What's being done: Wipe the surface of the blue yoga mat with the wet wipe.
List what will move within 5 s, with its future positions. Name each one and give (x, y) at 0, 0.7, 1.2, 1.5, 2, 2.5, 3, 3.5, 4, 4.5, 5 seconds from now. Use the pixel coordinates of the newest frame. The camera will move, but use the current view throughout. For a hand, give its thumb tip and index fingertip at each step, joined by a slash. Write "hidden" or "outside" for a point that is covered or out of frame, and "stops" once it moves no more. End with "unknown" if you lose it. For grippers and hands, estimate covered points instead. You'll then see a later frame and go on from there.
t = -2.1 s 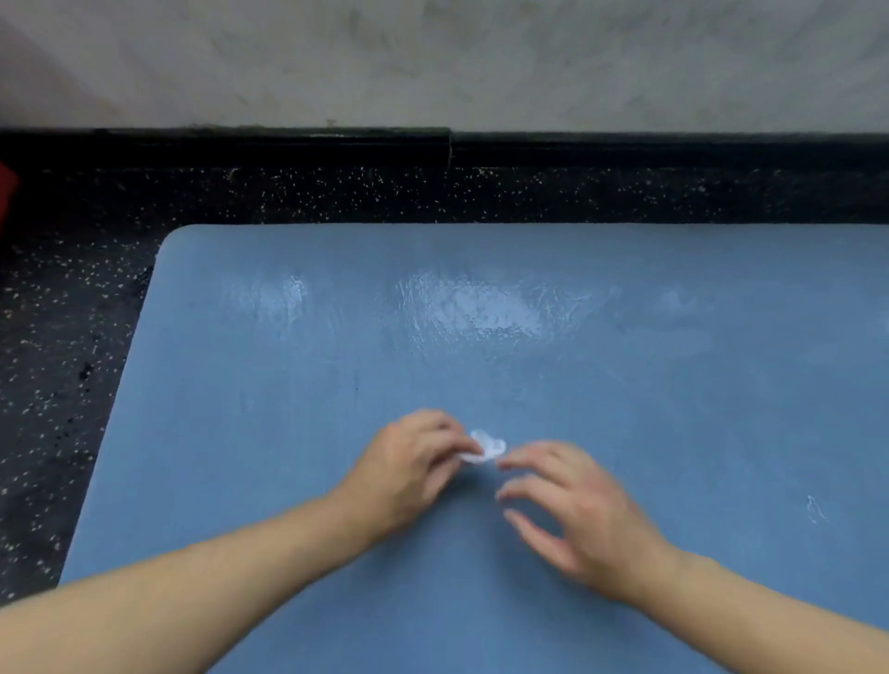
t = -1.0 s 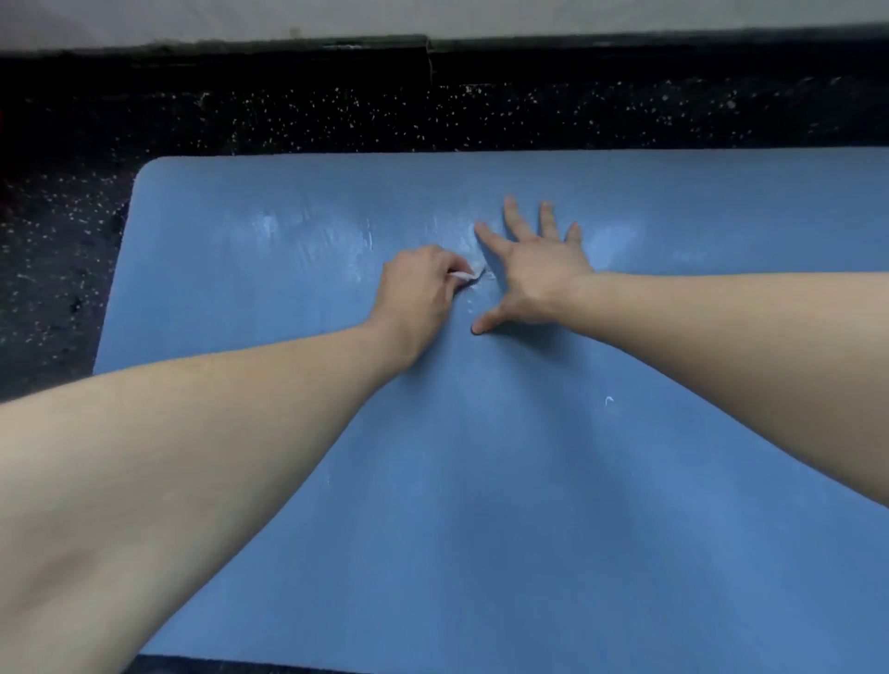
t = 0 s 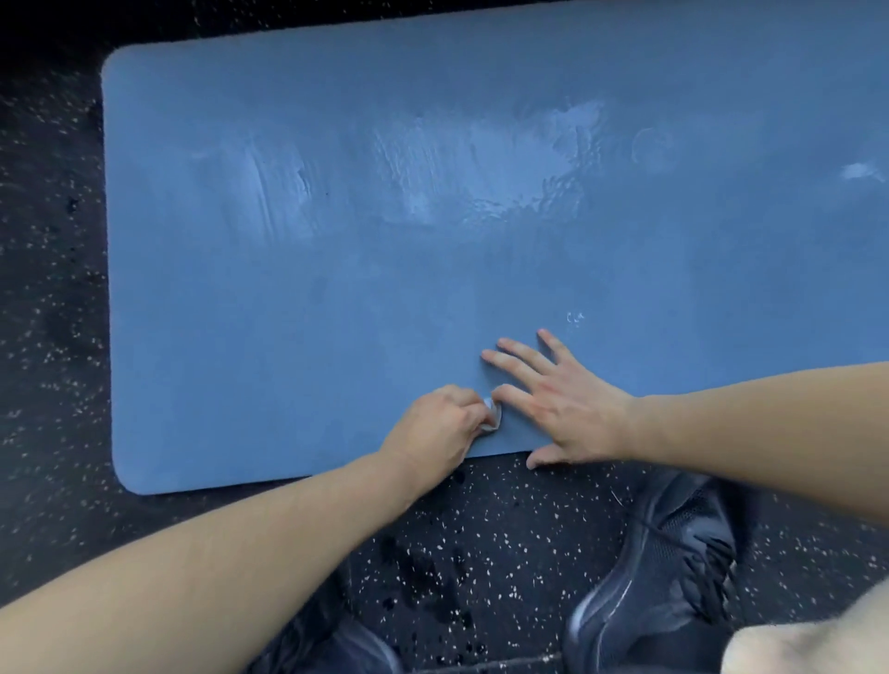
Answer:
white wet wipe: (490, 418) outside (506, 167) (487, 150) (499, 297) (522, 408) outside (532, 118) (553, 226) (567, 343) (569, 334)
left hand: (487, 417)/(489, 426) outside (497, 173)/(497, 182) (480, 157)/(482, 160) (488, 303)/(489, 304) (507, 398)/(516, 402) outside (523, 122)/(524, 128) (539, 229)/(540, 232) (557, 350)/(558, 358) (553, 332)/(560, 336)
right hand: (524, 469)/(505, 396) (531, 198)/(523, 64) (529, 191)/(525, 60) (528, 311)/(529, 180) (550, 436)/(527, 310) (536, 347)/(526, 232) (570, 188)/(565, 54) (570, 176)/(567, 43) (573, 315)/(568, 188) (620, 418)/(578, 304) (591, 328)/(576, 229)

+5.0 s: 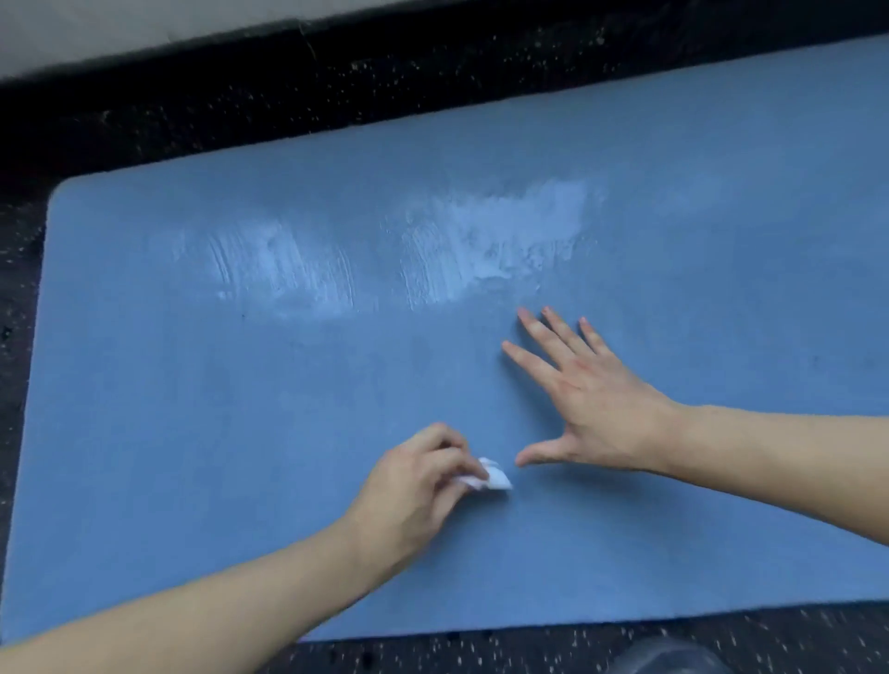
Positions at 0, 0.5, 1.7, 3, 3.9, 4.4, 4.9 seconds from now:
white wet wipe: (488, 477) (438, 94) (505, 361) (477, 87) (496, 128) (501, 147) (559, 303)
left hand: (466, 475)/(479, 477) (434, 84)/(436, 96) (485, 361)/(494, 360) (490, 73)/(478, 96) (488, 134)/(492, 139) (488, 143)/(495, 149) (548, 309)/(555, 308)
right hand: (515, 468)/(506, 342) (529, 300)/(531, 165) (581, 566)/(556, 404) (542, 271)/(554, 132) (537, 265)/(546, 131) (562, 314)/(539, 166) (556, 318)/(541, 173)

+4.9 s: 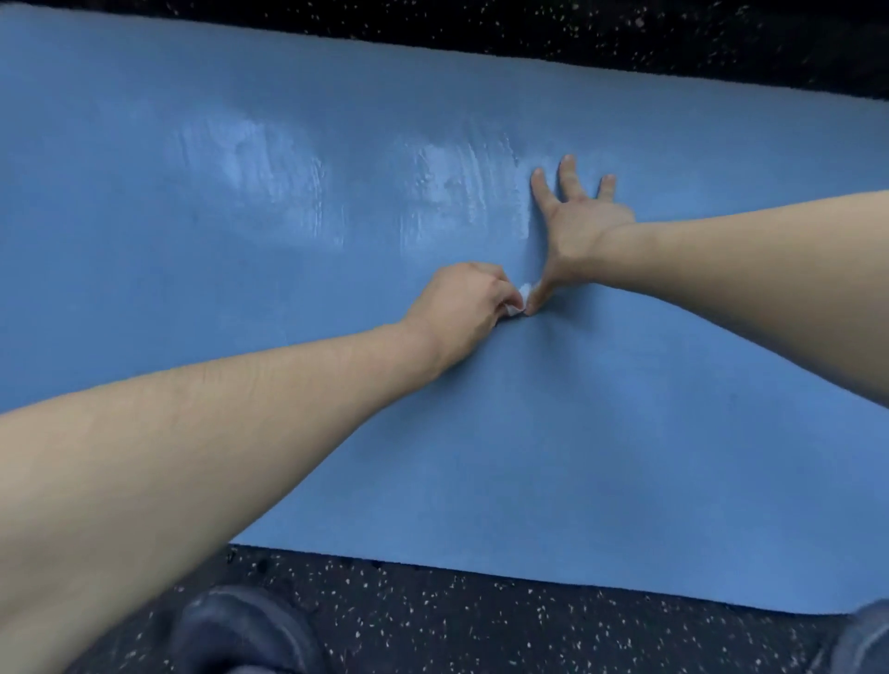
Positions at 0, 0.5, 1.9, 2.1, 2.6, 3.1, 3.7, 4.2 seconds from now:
white wet wipe: (518, 302) (524, 421) (572, 261) (555, 209) (554, 394) (565, 509) (587, 133) (603, 252)
left hand: (505, 306)/(513, 305) (509, 425)/(509, 424) (567, 271)/(569, 272) (547, 199)/(548, 201) (539, 394)/(539, 397) (548, 503)/(556, 507) (582, 138)/(577, 151) (594, 257)/(594, 256)
right hand: (510, 316)/(534, 164) (527, 476)/(550, 325) (565, 315)/(604, 172) (558, 413)/(597, 258) (562, 546)/(581, 385) (599, 396)/(611, 269) (625, 257)/(648, 112) (636, 489)/(644, 331)

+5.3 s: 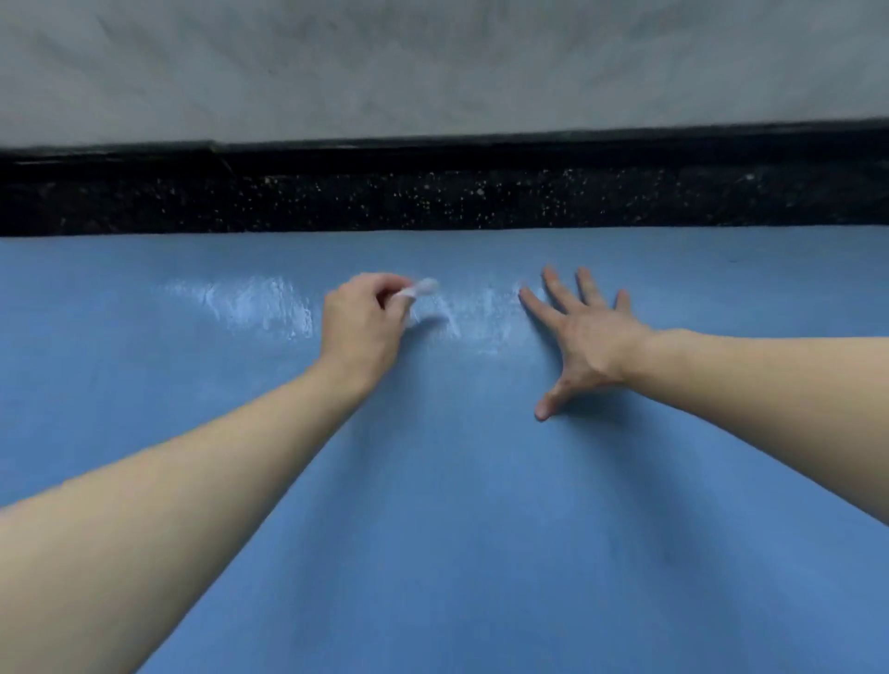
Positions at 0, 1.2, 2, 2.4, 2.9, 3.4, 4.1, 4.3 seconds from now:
white wet wipe: (418, 289) (523, 612) (480, 254) (526, 282) (554, 415) (582, 624) (530, 230) (543, 225)
left hand: (418, 286)/(418, 290) (499, 607)/(508, 611) (492, 248)/(480, 257) (511, 292)/(514, 306) (537, 429)/(543, 427) (570, 640)/(582, 642) (528, 224)/(529, 228) (538, 224)/(547, 231)
right hand: (528, 417)/(523, 276) outside/(546, 529) (561, 493)/(596, 346) (558, 477)/(590, 333) (624, 511)/(595, 359) outside/(608, 630) (656, 407)/(646, 273) (653, 402)/(646, 268)

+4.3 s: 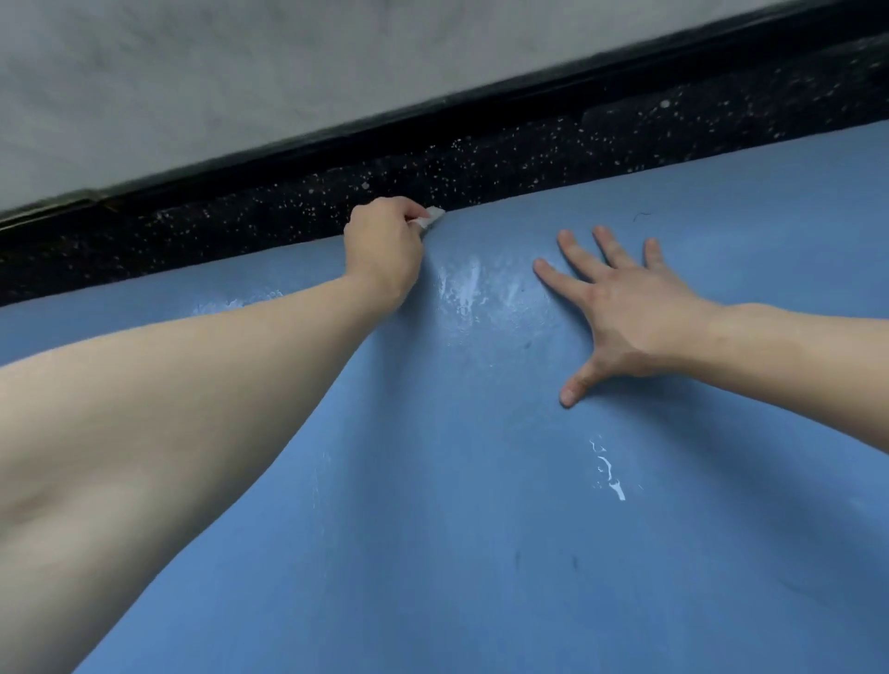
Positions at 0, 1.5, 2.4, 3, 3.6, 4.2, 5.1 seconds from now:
white wet wipe: (426, 218) outside (560, 394) outside outside (525, 197) (603, 378)
left hand: (419, 219)/(434, 223) outside (548, 405)/(552, 412) outside outside (514, 202)/(528, 201) (586, 386)/(596, 385)
right hand: (552, 405)/(538, 249) outside (618, 426)/(589, 270) outside/(628, 543) outside (616, 410)/(632, 267) (625, 426)/(609, 294)

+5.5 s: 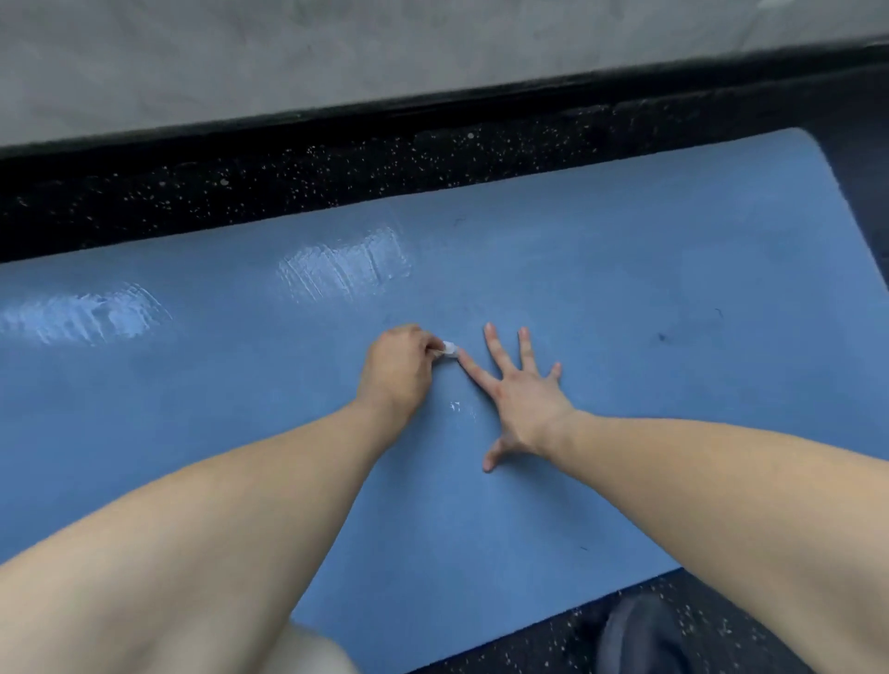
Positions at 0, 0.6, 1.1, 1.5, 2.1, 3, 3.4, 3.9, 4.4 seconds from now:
white wet wipe: (444, 350) (487, 471) (494, 492) (497, 488) (518, 436) (506, 350) (424, 231) (482, 300) (550, 486)
left hand: (433, 351)/(440, 348) (460, 483)/(483, 481) (480, 505)/(491, 506) (486, 502)/(493, 499) (503, 442)/(510, 440) (495, 357)/(502, 357) (416, 235)/(420, 233) (467, 304)/(475, 304) (530, 488)/(539, 491)
right hand: (483, 476)/(461, 347) (478, 478)/(460, 351) (480, 474)/(457, 351) (529, 579)/(505, 465) (568, 472)/(539, 412) (458, 225)/(455, 182) (458, 274)/(454, 222) (523, 341)/(505, 292) (579, 507)/(533, 397)

